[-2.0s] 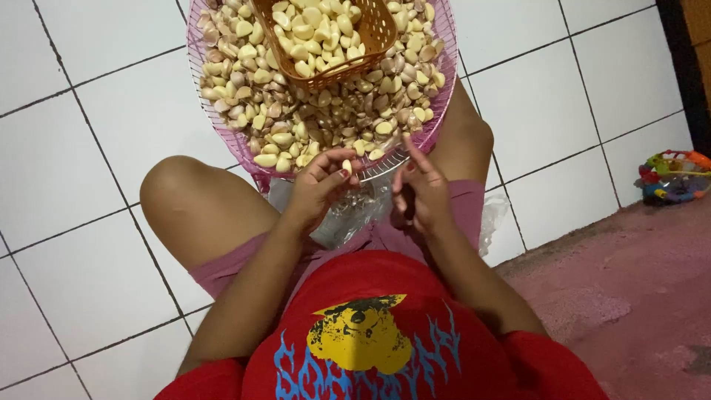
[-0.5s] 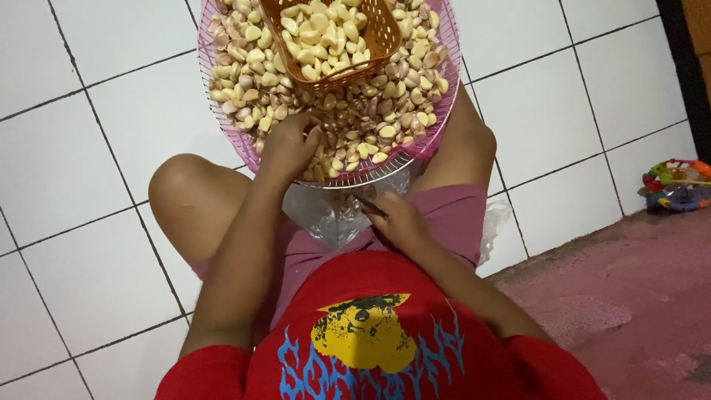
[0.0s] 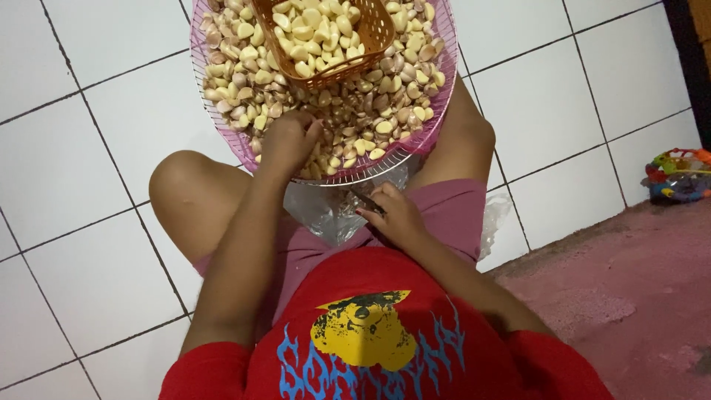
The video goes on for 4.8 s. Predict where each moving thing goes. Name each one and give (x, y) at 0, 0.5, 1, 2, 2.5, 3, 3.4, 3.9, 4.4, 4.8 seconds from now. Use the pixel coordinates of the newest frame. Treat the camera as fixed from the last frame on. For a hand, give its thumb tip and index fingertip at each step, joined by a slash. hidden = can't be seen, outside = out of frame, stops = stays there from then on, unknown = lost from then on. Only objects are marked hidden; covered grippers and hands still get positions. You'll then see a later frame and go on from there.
small black knife: (370, 202) (376, 205) (377, 190) (355, 165) (348, 165) (348, 155) (361, 153) (361, 162) (351, 157) (369, 170)
garlic clove: hidden hidden hidden (345, 165) (341, 172) (342, 165) (351, 152) (335, 140) (342, 160) (354, 152)
left hand: (324, 128)/(318, 130) (355, 161)/(352, 145) (355, 154)/(352, 147) (351, 160)/(350, 157) (344, 162)/(341, 164) (344, 158)/(341, 159) (352, 156)/(346, 139) (330, 143)/(333, 130) (346, 156)/(349, 149) (350, 153)/(356, 142)
right hand: (363, 211)/(372, 208) (364, 210)/(365, 195) (385, 192)/(377, 177) (360, 178)/(360, 152) (357, 182)/(355, 158) (352, 168)/(355, 152) (368, 154)/(361, 152) (366, 169)/(368, 141) (358, 171)/(356, 151) (371, 164)/(368, 148)

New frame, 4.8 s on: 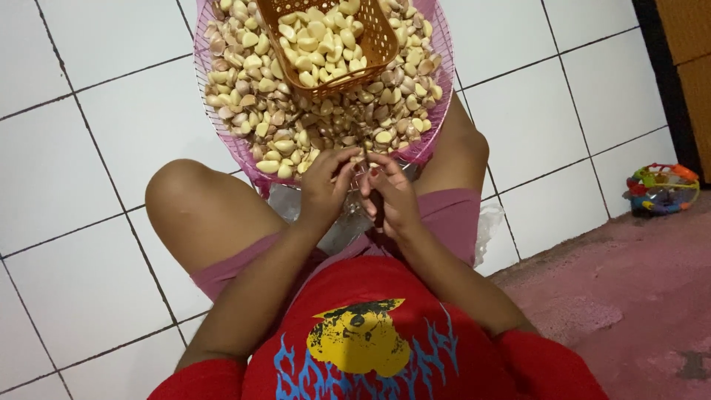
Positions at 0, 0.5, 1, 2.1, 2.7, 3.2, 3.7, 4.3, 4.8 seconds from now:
small black knife: (370, 178) (357, 167) (357, 167) (371, 180) (386, 181) (353, 217) (356, 212) (359, 209) (394, 181)
garlic clove: (357, 160) (340, 152) (347, 171) (356, 162) (350, 158) hidden hidden hidden hidden
left hand: (352, 161)/(359, 151) (337, 160)/(343, 144) (351, 169)/(345, 164) (357, 169)/(351, 157) (345, 160)/(349, 142) (338, 98)/(328, 39) (266, 115)/(274, 105) (324, 155)/(325, 147) (337, 157)/(330, 159)
right hand: (372, 172)/(369, 157) (362, 181)/(366, 152) (364, 181)/(362, 159) (376, 182)/(371, 159) (389, 182)/(384, 161) (361, 226)/(349, 207) (364, 225)/(355, 204) (368, 220)/(356, 200) (395, 185)/(397, 165)

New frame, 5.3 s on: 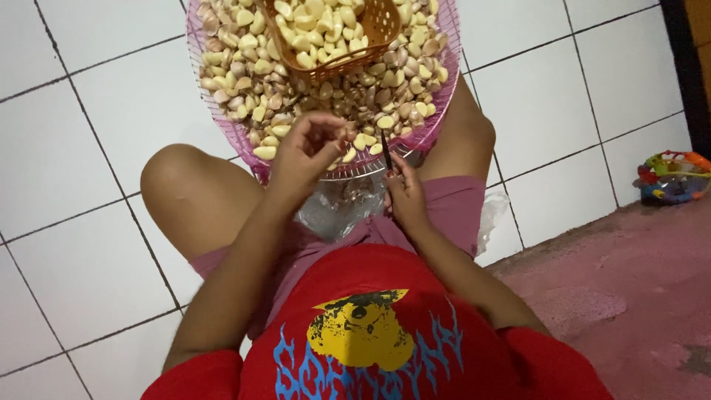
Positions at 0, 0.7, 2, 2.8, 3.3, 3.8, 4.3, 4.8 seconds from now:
small black knife: (388, 159) (356, 169) (368, 166) (360, 163) (377, 160) (361, 162) (361, 164) (378, 157)
garlic clove: (348, 132) (341, 166) (359, 161) (349, 158) (348, 149) (346, 149) (351, 160) (345, 147)
left hand: (339, 150)/(336, 126) (350, 163)/(352, 149) (360, 161)/(356, 146) (351, 161)/(356, 150) (345, 155)/(349, 139) (350, 161)/(343, 138) (357, 164)/(351, 155) (345, 154)/(344, 138)
right hand: (392, 176)/(395, 154) (365, 184)/(364, 155) (377, 174)/(371, 157) (365, 186)/(365, 156) (385, 164)/(380, 151) (371, 176)/(369, 149) (370, 177)/(366, 152) (383, 166)/(377, 143)

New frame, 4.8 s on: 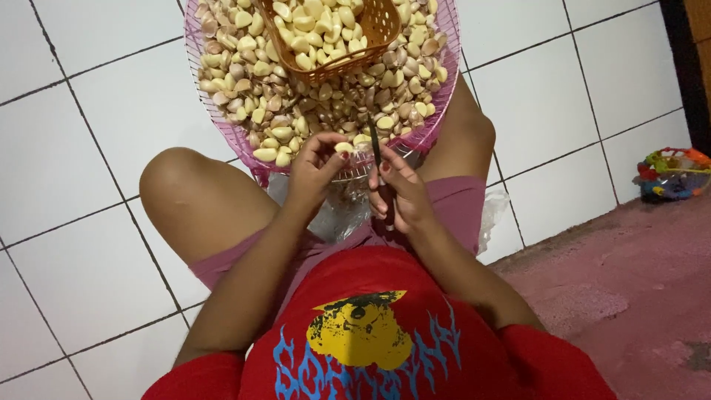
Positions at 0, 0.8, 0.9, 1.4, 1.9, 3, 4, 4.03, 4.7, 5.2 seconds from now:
small black knife: (378, 158) (371, 164) (372, 164) (358, 208) (356, 206) (394, 169) (355, 210) (357, 208) (359, 165) (355, 165)
garlic clove: (344, 148) (350, 152) (347, 144) (320, 82) hidden hidden hidden hidden hidden hidden
garlic clove: hidden hidden hidden hidden hidden hidden (305, 131) (305, 129) (349, 165) (344, 163)
left hand: (345, 154)/(344, 139) (354, 160)/(353, 150) (349, 152)/(351, 149) (318, 104)/(307, 80) (309, 156)/(305, 149) (339, 157)/(332, 152) (308, 147)/(309, 120) (310, 145)/(310, 120) (352, 167)/(347, 161) (357, 162)/(350, 159)
right hand: (383, 166)/(377, 143) (381, 174)/(373, 152) (381, 174)/(372, 153) (365, 218)/(350, 200) (363, 216)/(351, 195) (397, 179)/(395, 157) (367, 220)/(356, 200) (368, 218)/(357, 198) (366, 182)/(367, 156) (364, 182)/(365, 157)

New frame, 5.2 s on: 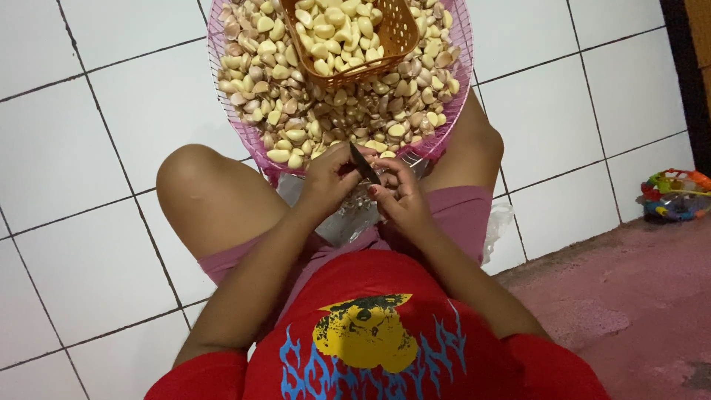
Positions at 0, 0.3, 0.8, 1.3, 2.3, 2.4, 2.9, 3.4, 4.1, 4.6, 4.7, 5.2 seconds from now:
small black knife: (368, 170) (364, 169) (365, 165) (385, 158) (364, 170) (365, 169) (389, 159) (365, 174) (384, 165) (390, 174) (399, 167) (364, 207)
garlic clove: (358, 167) (353, 167) (358, 160) (352, 145) (349, 166) (350, 166) (360, 156) (349, 167) (363, 163) (359, 161) (357, 160) hidden
left hand: (371, 166)/(364, 163) (369, 164)/(362, 162) (356, 163)/(348, 156) (346, 147)/(347, 136) (356, 165)/(365, 155) (357, 165)/(364, 156) (354, 158)/(355, 151) (356, 158)/(357, 153) (354, 167)/(357, 153) (348, 165)/(358, 150) (349, 163)/(359, 145) (333, 96)/(333, 50)
right hand: (375, 187)/(377, 162) (373, 184)/(374, 162) (370, 174)/(367, 155) (392, 165)/(386, 150) (364, 187)/(365, 162) (366, 184)/(367, 162) (397, 162)/(392, 151) (372, 191)/(371, 159) (384, 179)/(389, 158) (398, 179)/(393, 162) (407, 172)/(399, 157) (374, 217)/(361, 198)

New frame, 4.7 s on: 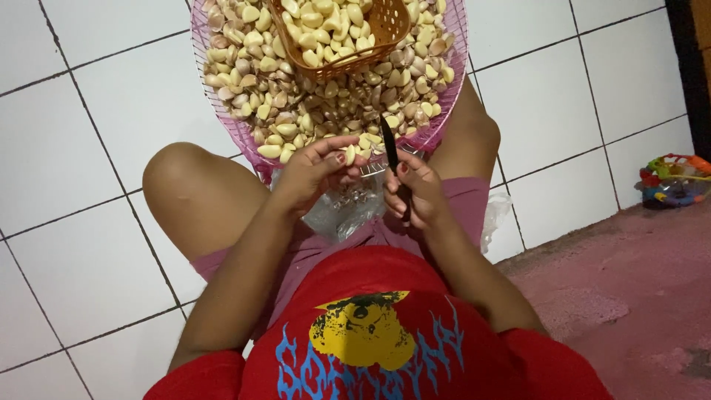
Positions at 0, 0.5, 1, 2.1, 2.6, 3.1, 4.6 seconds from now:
small black knife: (393, 160) (359, 201) (356, 203) (369, 181) (384, 169) (358, 167) (372, 180)
garlic clove: hidden hidden hidden hidden (344, 137) (347, 156) (361, 178)
left hand: (342, 157)/(352, 139) (320, 89)/(319, 40) (334, 157)/(329, 150) (324, 136)/(322, 135) (339, 147)/(342, 131) (345, 165)/(338, 147) (352, 177)/(358, 164)
right hand: (401, 165)/(393, 150) (370, 212)/(356, 193) (369, 210)/(354, 194) (384, 192)/(373, 174) (391, 178)/(388, 147) (368, 184)/(363, 147) (385, 179)/(373, 159)

